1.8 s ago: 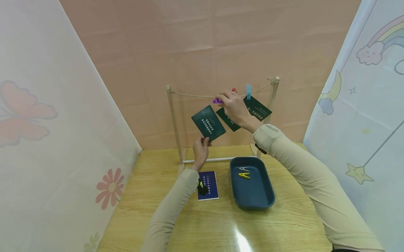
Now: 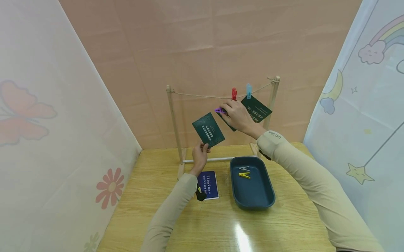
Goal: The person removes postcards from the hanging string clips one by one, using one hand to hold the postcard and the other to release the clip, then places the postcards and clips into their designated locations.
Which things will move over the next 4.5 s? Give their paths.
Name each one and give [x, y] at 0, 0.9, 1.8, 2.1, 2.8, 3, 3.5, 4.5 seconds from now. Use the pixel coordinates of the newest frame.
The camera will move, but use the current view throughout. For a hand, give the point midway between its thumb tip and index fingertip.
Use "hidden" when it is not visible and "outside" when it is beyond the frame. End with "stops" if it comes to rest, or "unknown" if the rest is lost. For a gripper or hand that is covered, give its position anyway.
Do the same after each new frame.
dark green postcard with small text: [208, 130] [207, 133] [207, 136] [206, 137] [207, 139] [207, 139] [207, 141] [207, 145]
purple clothespin: [219, 111] [222, 116] [225, 122] [225, 124] [227, 129] [228, 130] [229, 134] [232, 141]
left hand: [210, 145] [209, 149] [208, 152] [207, 152] [207, 154] [208, 154] [208, 156] [207, 160]
right hand: [223, 110] [226, 116] [229, 122] [229, 124] [232, 130] [232, 132] [234, 135] [236, 143]

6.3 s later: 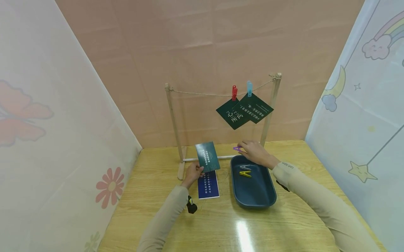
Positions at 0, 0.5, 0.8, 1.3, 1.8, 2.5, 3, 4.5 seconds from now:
dark green postcard with small text: [208, 157] [208, 163] [209, 165] [208, 169] [207, 174] [208, 179] [208, 180] [208, 183]
purple clothespin: [237, 149] [239, 154] [239, 156] [240, 162] [242, 170] [244, 177] [244, 179] [245, 180]
left hand: [206, 170] [205, 176] [205, 177] [204, 181] [203, 186] [204, 192] [203, 194] [202, 195]
right hand: [241, 151] [243, 156] [243, 158] [245, 164] [247, 173] [250, 180] stops

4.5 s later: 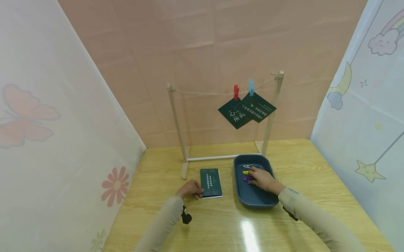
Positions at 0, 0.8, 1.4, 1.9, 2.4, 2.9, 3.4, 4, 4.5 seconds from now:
left hand: [205, 194] [205, 191] [207, 182] [213, 179] [218, 171] [219, 163] [224, 158] [225, 152] [226, 149]
right hand: [252, 182] [252, 181] [252, 173] [253, 162] [250, 148] [246, 132] [242, 120] [239, 97] [235, 85]

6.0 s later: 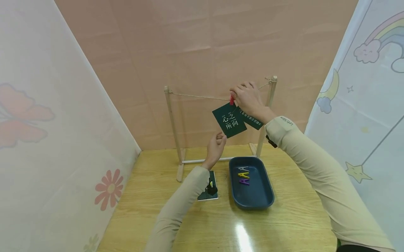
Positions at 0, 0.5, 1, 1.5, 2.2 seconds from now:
right hand: [234, 90] [235, 91] [234, 93] [236, 97] [237, 100]

